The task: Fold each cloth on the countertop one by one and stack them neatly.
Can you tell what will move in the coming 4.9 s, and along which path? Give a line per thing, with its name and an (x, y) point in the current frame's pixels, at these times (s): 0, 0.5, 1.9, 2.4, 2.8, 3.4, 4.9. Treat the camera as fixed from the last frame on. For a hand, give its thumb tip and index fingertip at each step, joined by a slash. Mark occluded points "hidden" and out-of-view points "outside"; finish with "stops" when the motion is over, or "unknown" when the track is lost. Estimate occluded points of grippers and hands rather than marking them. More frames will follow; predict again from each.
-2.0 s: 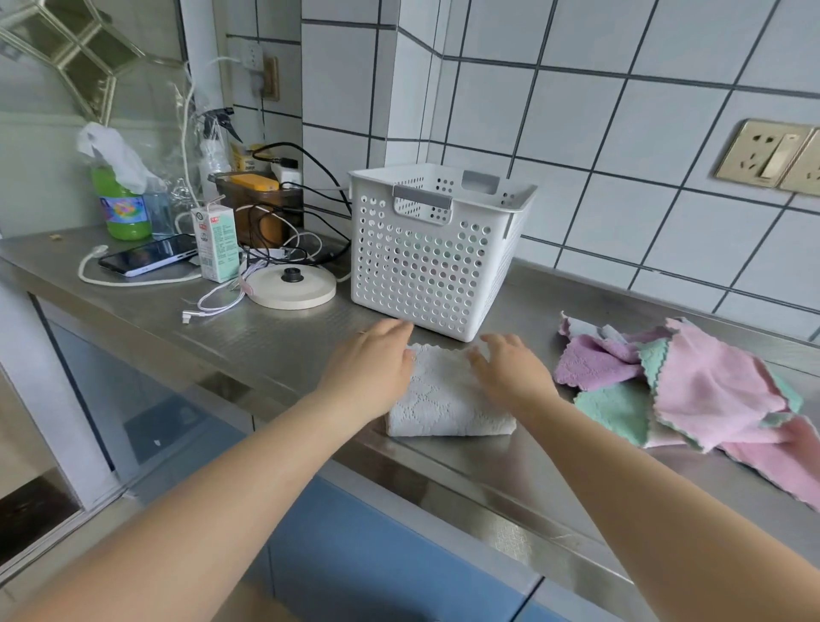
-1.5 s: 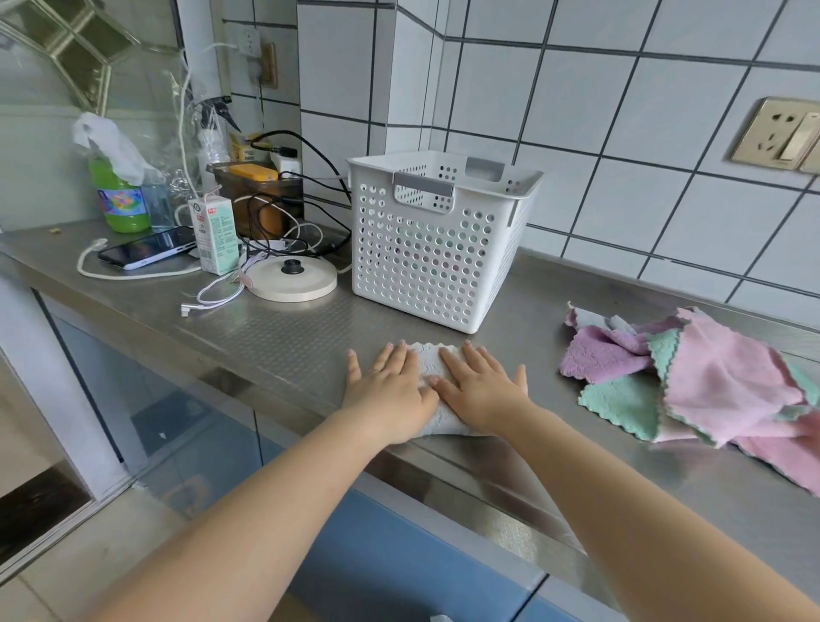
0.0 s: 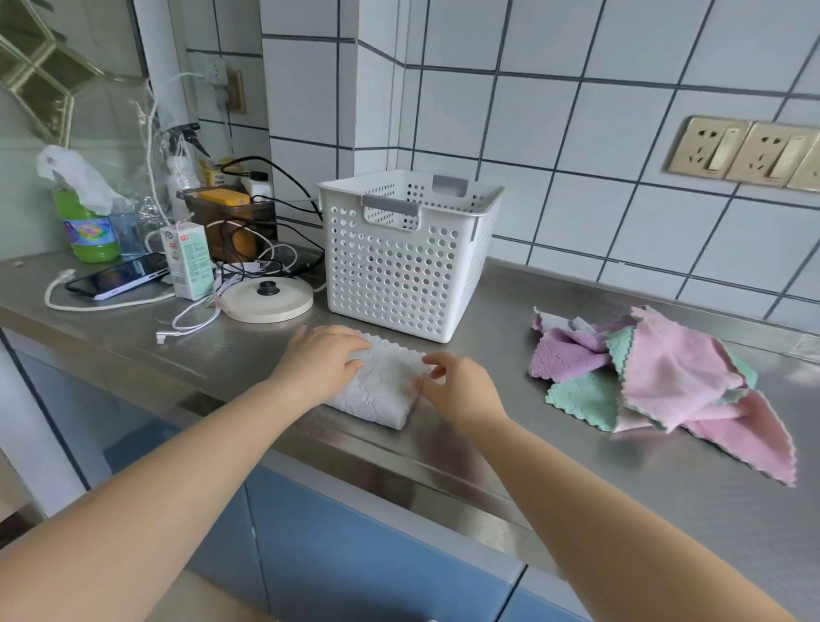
grey cloth with purple underside: (377, 380) (349, 370) stops
pink cloth with green underside: (676, 367) (676, 367) (734, 321) (685, 258) (675, 237) (686, 207) (683, 509)
left hand: (362, 354)/(372, 338) (592, 394)/(603, 379) (680, 277)/(682, 279) (659, 144)/(668, 148) (627, 93)/(614, 105) (585, 64)/(593, 70) (540, 434)/(542, 423)
right hand: (417, 375)/(422, 357) (652, 407)/(649, 382) outside outside outside (801, 154)/outside outside

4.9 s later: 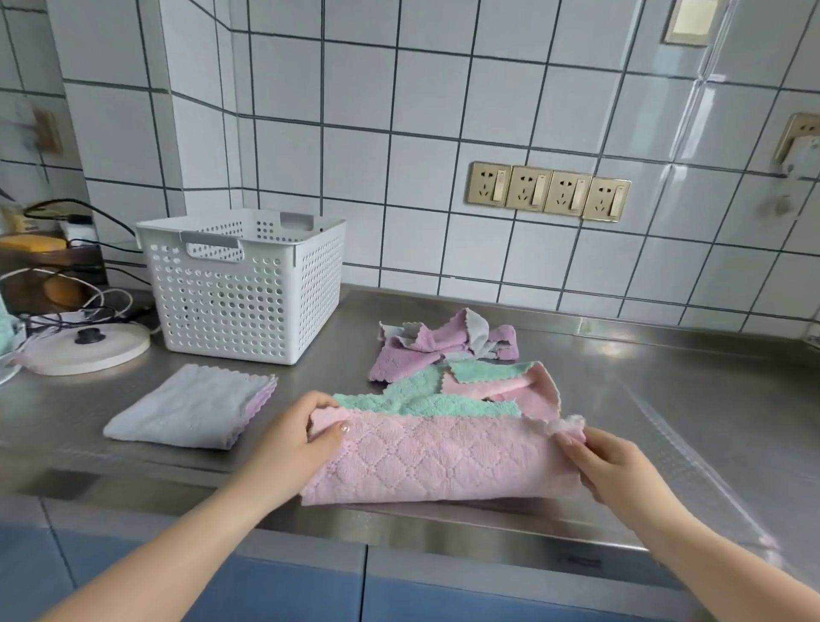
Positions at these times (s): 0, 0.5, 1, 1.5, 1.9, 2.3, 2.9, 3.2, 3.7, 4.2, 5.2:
pink cloth with green underside: (442, 453) (434, 429) (435, 427) (430, 425) (430, 425) (430, 425) (411, 433) (414, 432) (457, 395) (461, 434) (463, 469)
left hand: (344, 422)/(345, 411) (353, 385)/(342, 351) (354, 386)/(351, 352) (415, 407)/(419, 369) (411, 434)/(387, 396) (376, 429)/(357, 392) (409, 445)/(422, 451) (409, 452)/(419, 463) (402, 428)/(405, 417) (418, 408)/(423, 387) (405, 573)/(436, 479)
right hand: (559, 438)/(572, 470) (515, 404)/(536, 428) (511, 400)/(525, 422) (440, 417)/(440, 377) (455, 439)/(449, 405) (477, 436)/(480, 410) (416, 399)/(408, 388) (406, 404)/(415, 405) (431, 326)/(437, 326) (483, 376)/(489, 387) (519, 549)/(488, 504)

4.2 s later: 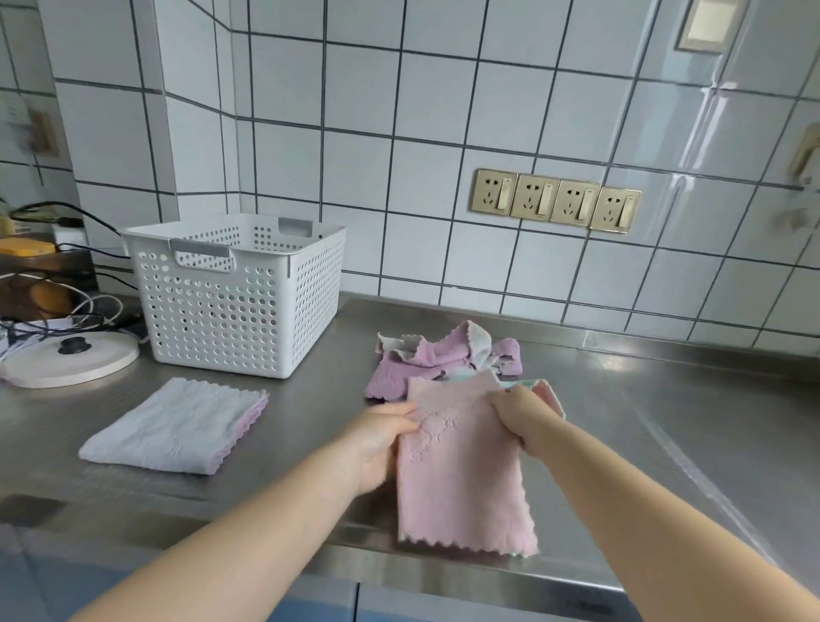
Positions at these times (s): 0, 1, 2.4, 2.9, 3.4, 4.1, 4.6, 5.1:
pink cloth with green underside: (461, 462) (463, 506) (472, 486) (464, 485) (464, 485) (454, 467) (241, 401) (190, 418)
left hand: (417, 432)/(422, 408) outside/(434, 512) (423, 446)/(418, 413) (456, 485)/(461, 439) (453, 485)/(447, 435) (411, 457)/(418, 409) (196, 388)/(217, 353) (140, 407)/(164, 377)
right hand: (486, 397)/(493, 408) (523, 595)/(490, 544) (507, 444)/(515, 422) (467, 474)/(461, 443) (472, 479)/(490, 443) (483, 483)/(488, 435) (273, 414)/(285, 401) (225, 426)/(227, 432)

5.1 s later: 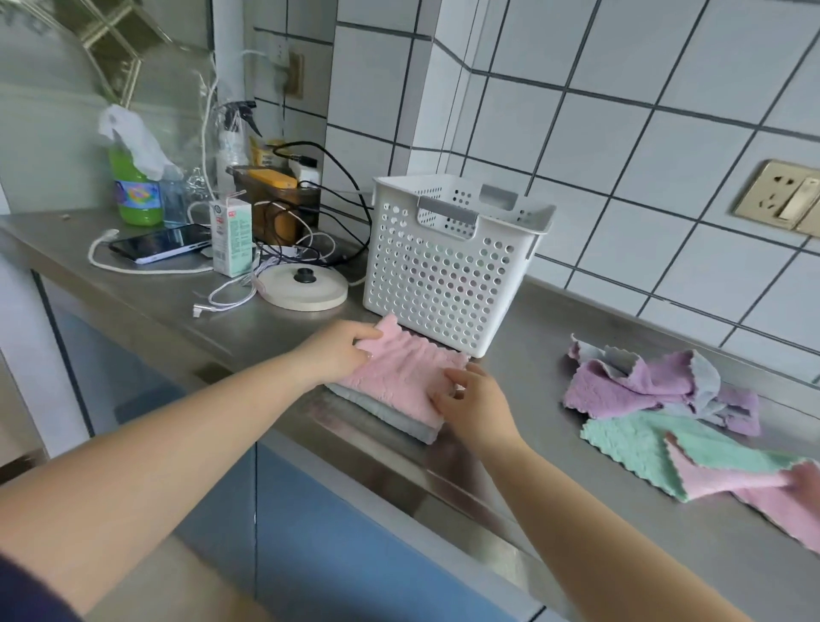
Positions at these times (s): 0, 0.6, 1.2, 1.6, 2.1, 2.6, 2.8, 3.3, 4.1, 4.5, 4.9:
pink cloth with green underside: (705, 464) (705, 464) (705, 464) (705, 464) (732, 451) (789, 371) (797, 314) (816, 416) outside (723, 563) (714, 553)
left hand: (364, 352)/(382, 328) (407, 357)/(420, 333) (474, 358)/(475, 356) (624, 447)/(630, 434) (650, 390)/(656, 389) (690, 221)/(694, 218) (706, 173)/(713, 171) (672, 322)/(692, 331) (621, 511)/(629, 524) (604, 439)/(599, 429) (595, 434)/(589, 425)
right hand: (438, 396)/(436, 401) (407, 367)/(415, 348) (504, 411)/(496, 395) (705, 471)/(676, 436) (777, 428)/(770, 436) outside outside outside outside outside outside

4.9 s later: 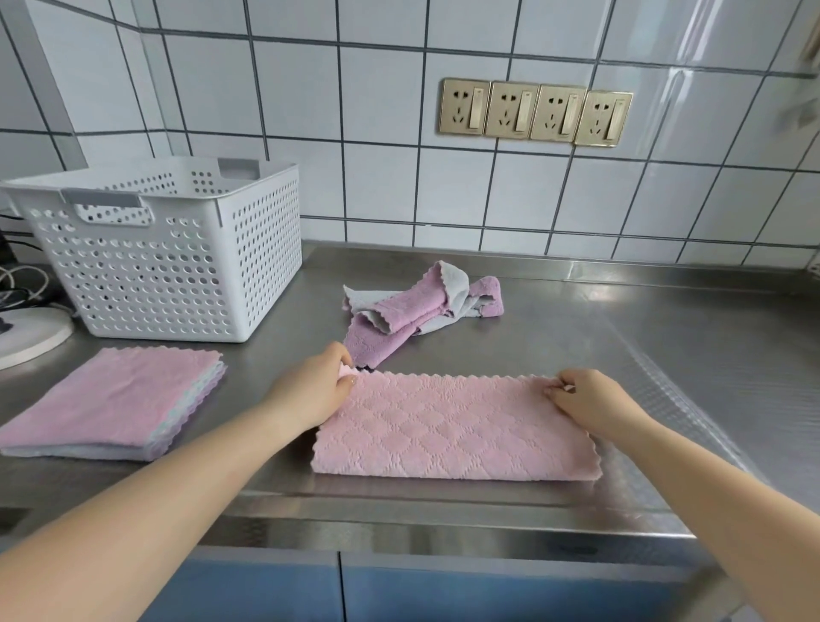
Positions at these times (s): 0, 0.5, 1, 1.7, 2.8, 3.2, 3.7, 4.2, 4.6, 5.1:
pink cloth with green underside: (455, 426) (447, 428) (447, 428) (436, 422) (486, 492) (491, 430) (477, 407) (478, 407) (467, 408) (467, 408)
left hand: (350, 371)/(345, 365) (422, 391)/(435, 367) (407, 417)/(388, 374) (451, 506)/(446, 497) (397, 535)/(459, 467) (434, 444)/(444, 384) (430, 383)/(388, 333) (423, 378)/(408, 319) (450, 396)/(451, 363) (449, 397)/(436, 359)
right hand: (550, 388)/(560, 402) (470, 392)/(459, 368) (471, 427)/(484, 388) (456, 402)/(427, 401) (586, 573)/(523, 485) (568, 467)/(548, 466) (517, 381)/(536, 403) (524, 372)/(537, 364) (469, 393)/(459, 377) (482, 398)/(497, 373)

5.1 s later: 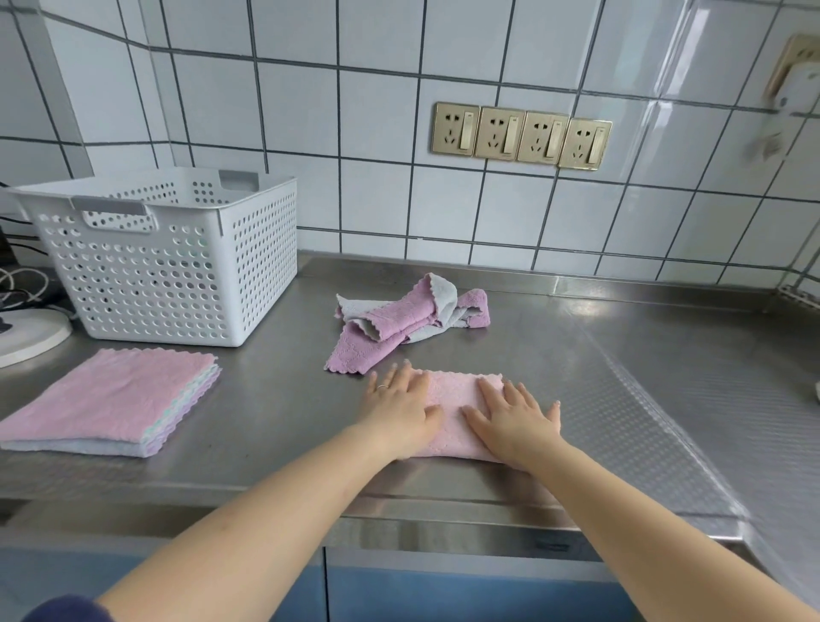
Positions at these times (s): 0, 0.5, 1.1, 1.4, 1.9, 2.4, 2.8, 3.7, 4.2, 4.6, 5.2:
pink cloth with green underside: (452, 413) (458, 407) (206, 364) (115, 365) (116, 386) (131, 403) stops
purple cloth with grey underside: (395, 319) (395, 319) (395, 319) (395, 319) (395, 319) (395, 319) (395, 319) (380, 328) (413, 244) (423, 288) (426, 261)
left hand: (434, 401)/(423, 366) (418, 396)/(419, 370) (157, 340)/(169, 298) (62, 344)/(86, 307) (69, 368)/(88, 334) (135, 369)/(153, 341) (189, 352)/(208, 330) (347, 336)/(353, 334) (339, 156)/(333, 162) (327, 149)/(337, 153) (311, 225)/(328, 219)
right hand: (466, 403)/(481, 380) (500, 400)/(494, 381) (262, 357)/(255, 353) (180, 350)/(160, 353) (173, 372)/(178, 362) (127, 389)/(169, 353) (214, 362)/(229, 332) (416, 309)/(397, 289) (499, 146)/(508, 149) (523, 163)/(519, 173) (533, 255)/(531, 252)

